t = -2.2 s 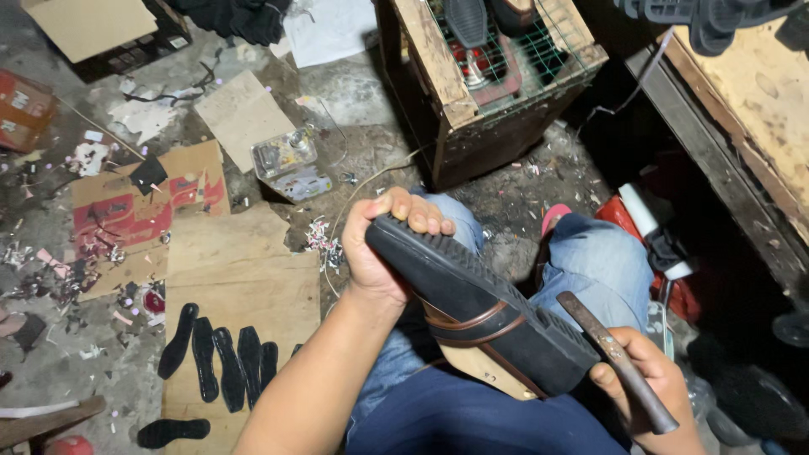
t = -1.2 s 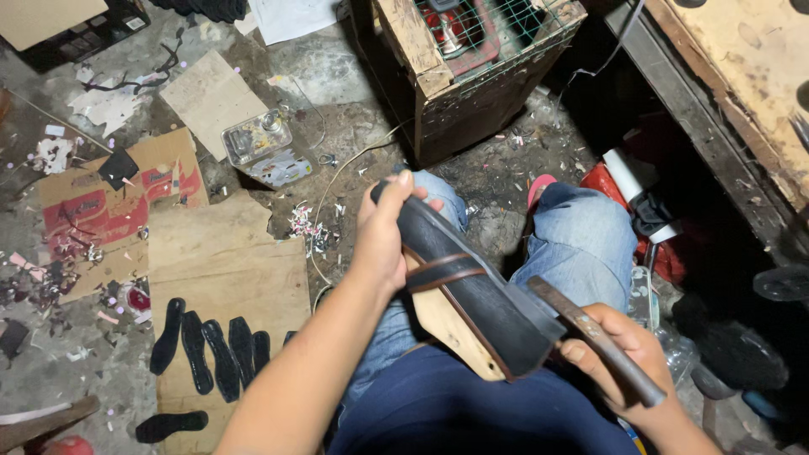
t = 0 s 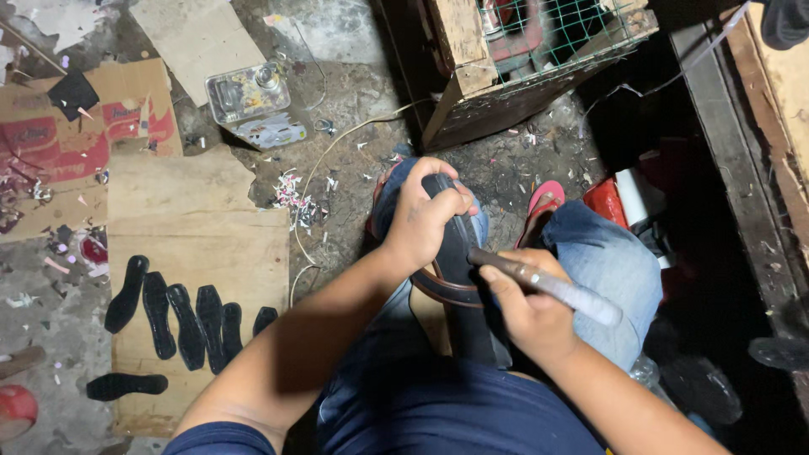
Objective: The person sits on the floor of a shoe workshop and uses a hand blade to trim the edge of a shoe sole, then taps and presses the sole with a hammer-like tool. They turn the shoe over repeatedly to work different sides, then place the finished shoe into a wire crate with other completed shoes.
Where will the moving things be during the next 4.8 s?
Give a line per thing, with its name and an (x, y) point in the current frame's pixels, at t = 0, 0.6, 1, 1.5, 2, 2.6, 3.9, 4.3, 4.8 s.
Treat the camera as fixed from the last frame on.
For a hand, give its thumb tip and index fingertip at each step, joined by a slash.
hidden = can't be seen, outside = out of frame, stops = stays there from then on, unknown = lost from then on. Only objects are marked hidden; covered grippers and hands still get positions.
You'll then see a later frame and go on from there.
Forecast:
black strap shoe on a last, with ribbed sole: (455, 278) (463, 319) (465, 322) (463, 312) (460, 313) (455, 312) (515, 384) (521, 381) (546, 400)
cobbler's hammer with wooden handle: (544, 286) (626, 330) (585, 372) (541, 325) (541, 336) (568, 303) outside outside (725, 382)
left hand: (456, 198)/(452, 177) (474, 205)/(473, 215) (472, 212)/(472, 220) (473, 205)/(477, 217) (471, 206)/(475, 218) (450, 206)/(452, 204) (550, 241)/(566, 266) (563, 246)/(571, 267) (589, 254)/(602, 282)
right hand: (485, 272)/(498, 261) (615, 362)/(635, 319) (540, 361)/(554, 313) (498, 318)/(507, 281) (500, 323)/(503, 281) (526, 294)/(538, 250) (576, 427)/(633, 402) (580, 412)/(631, 392) (656, 358)/(722, 297)

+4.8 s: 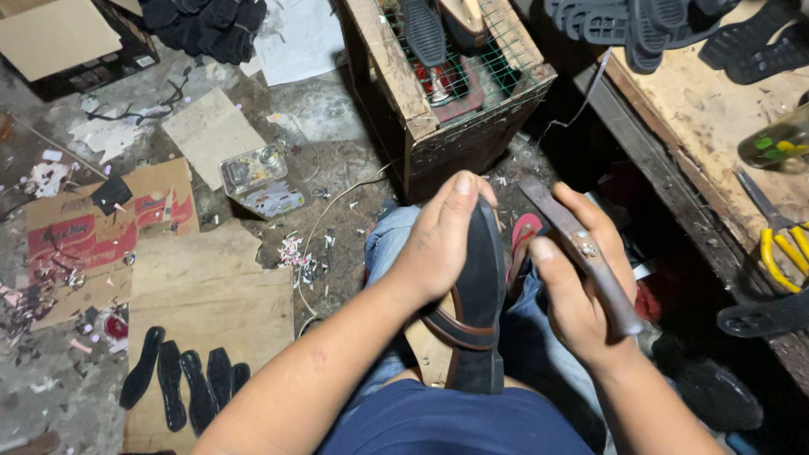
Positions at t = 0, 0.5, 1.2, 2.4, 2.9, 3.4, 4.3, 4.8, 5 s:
black strap shoe on a last, with ribbed sole: (465, 303) (470, 304) (438, 302) (450, 338) (451, 318) (434, 253) (436, 248) (465, 252) (478, 269)
cobbler's hammer with wooden handle: (582, 257) (553, 253) (516, 346) (527, 303) (536, 259) (560, 295) (543, 299) (563, 332) (592, 309)
left hand: (462, 179)/(489, 208) (478, 187)/(495, 204) (436, 189)/(435, 199) (438, 184)/(450, 210) (410, 169)/(431, 182) (312, 156)/(345, 156) (372, 198)/(391, 197) (454, 273)/(480, 200) (480, 276)/(508, 236)
right hand: (534, 252)/(562, 196) (508, 247)/(543, 194) (485, 333)/(483, 290) (483, 322)/(514, 248) (495, 243)/(506, 199) (537, 325)/(530, 241) (489, 330)/(527, 253) (516, 341)/(546, 305) (561, 341)/(581, 329)

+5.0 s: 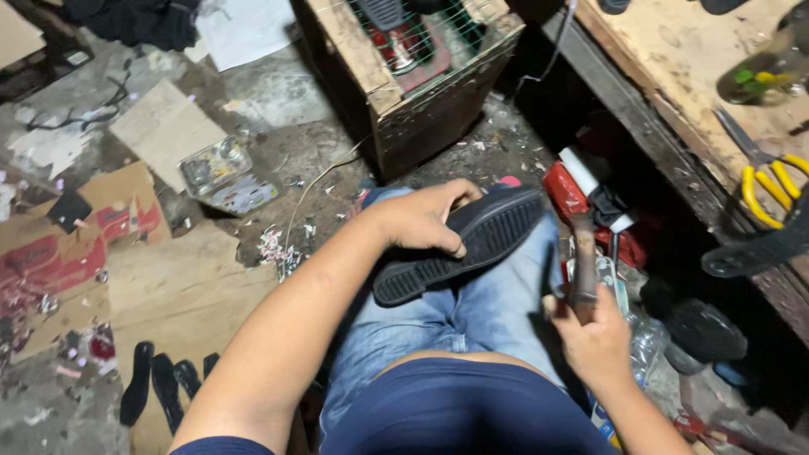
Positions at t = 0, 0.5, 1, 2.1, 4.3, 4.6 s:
black strap shoe on a last, with ribbed sole: (461, 246) (462, 242) (471, 228) (444, 225) hidden hidden
cobbler's hammer with wooden handle: (582, 272) (581, 267) (594, 276) (666, 63) (678, 76) (678, 76)
left hand: (463, 254)/(489, 207) (467, 281)/(473, 218) (468, 260)/(481, 210) (434, 231)/(441, 172) (471, 170)/(470, 171) (531, 241)/(530, 220)
right hand: (554, 308)/(573, 293) (580, 302)/(600, 275) (587, 306)/(600, 294) (692, 69)/(750, 22) unknown

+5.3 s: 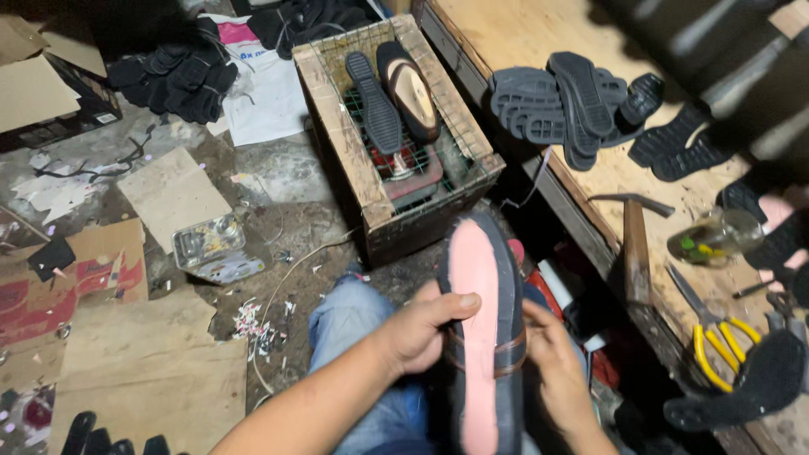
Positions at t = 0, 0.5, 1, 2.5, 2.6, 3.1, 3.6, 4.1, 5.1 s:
black strap shoe on a last, with pink underside: (483, 331) (452, 396) (520, 305) (372, 297) (376, 285) (325, 241) (338, 350) (407, 386) (433, 388)
black ribbed rubber sole with glossy glued back: (748, 389) (748, 389) (748, 389) (748, 389) (748, 389) (748, 389) (748, 389) (737, 397) (514, 322)
left hand: (471, 301)/(498, 293) (486, 328)/(500, 344) (448, 97)/(402, 80) (345, 231)/(368, 229) (360, 228)/(378, 229) (358, 239)/(388, 227) (366, 319)/(390, 306) (491, 435)/(507, 393) (414, 168)/(395, 139)
right hand: (530, 342)/(526, 304) (497, 349)/(512, 293) (499, 302)/(499, 247) (583, 114)/(602, 101) (594, 150)/(605, 138) (425, 290)/(431, 270) (664, 410)/(654, 405) (726, 449)/(737, 436) (588, 303)/(540, 295)

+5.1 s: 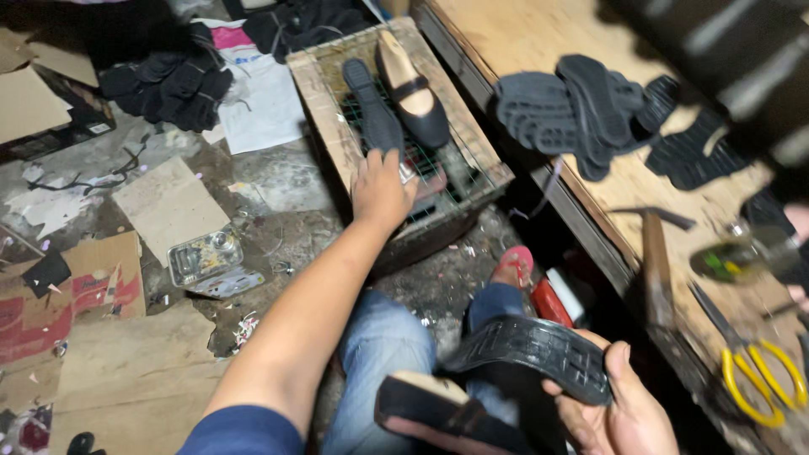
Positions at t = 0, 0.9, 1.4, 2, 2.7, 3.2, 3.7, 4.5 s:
black strap shoe on a last, with pink underside: (449, 417) (449, 417) (449, 417) (459, 419) (393, 277) (390, 324) (400, 329) (410, 333)
black ribbed rubber sole with glossy glued back: (531, 354) (231, 226) (319, 265) (655, 319) (503, 370) (452, 384) (417, 382) (388, 366)
black ribbed rubber sole: (374, 114) (369, 98) (371, 111) stops
left hand: (419, 185)/(397, 154) (191, 234)/(221, 228) (253, 268)/(282, 262) outside/(529, 414) (355, 338)/(331, 283) (324, 362)/(315, 307) (314, 389)/(319, 306) (326, 374)/(328, 305)
right hand: (627, 352)/(568, 340) (372, 139)/(376, 117) (368, 212)/(357, 171) (617, 369)/(622, 362) (511, 419)/(505, 390) (439, 414)/(426, 387) (406, 400)/(396, 379) (390, 386)/(382, 363)

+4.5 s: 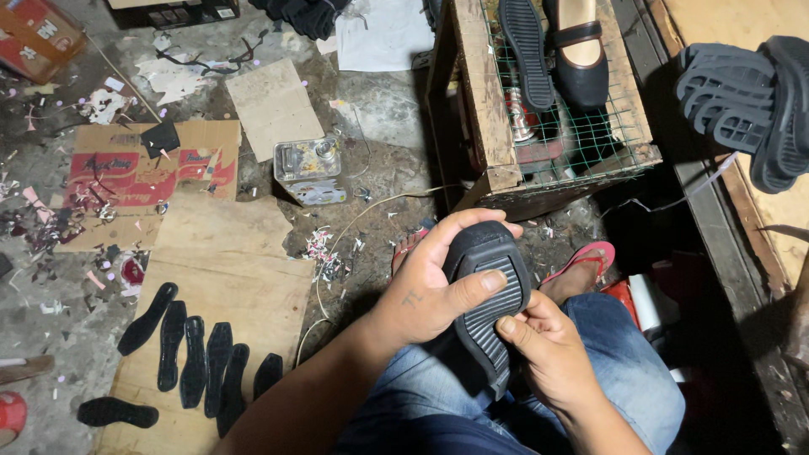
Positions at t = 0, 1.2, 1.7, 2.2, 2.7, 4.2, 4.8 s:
black strap shoe on a last, with pink underside: (474, 291) (551, 346) (546, 360) (527, 371) (525, 371) (468, 346) (458, 355)
black ribbed rubber sole with glossy glued back: (490, 306) (563, 340) (562, 350) (537, 390) (542, 394) (495, 384) (476, 395)
left hand: (497, 280)/(500, 218) (474, 270)/(482, 264) (488, 282)/(498, 280) (499, 358)/(487, 298) (520, 380)/(509, 321) (522, 268)/(541, 290) (512, 302)/(533, 312)
right hand: (504, 322)/(497, 298) (608, 416)/(643, 351) (610, 424)/(630, 374) outside/(612, 422) outside/(613, 421) (527, 392)/(538, 360) (511, 404)/(534, 365)

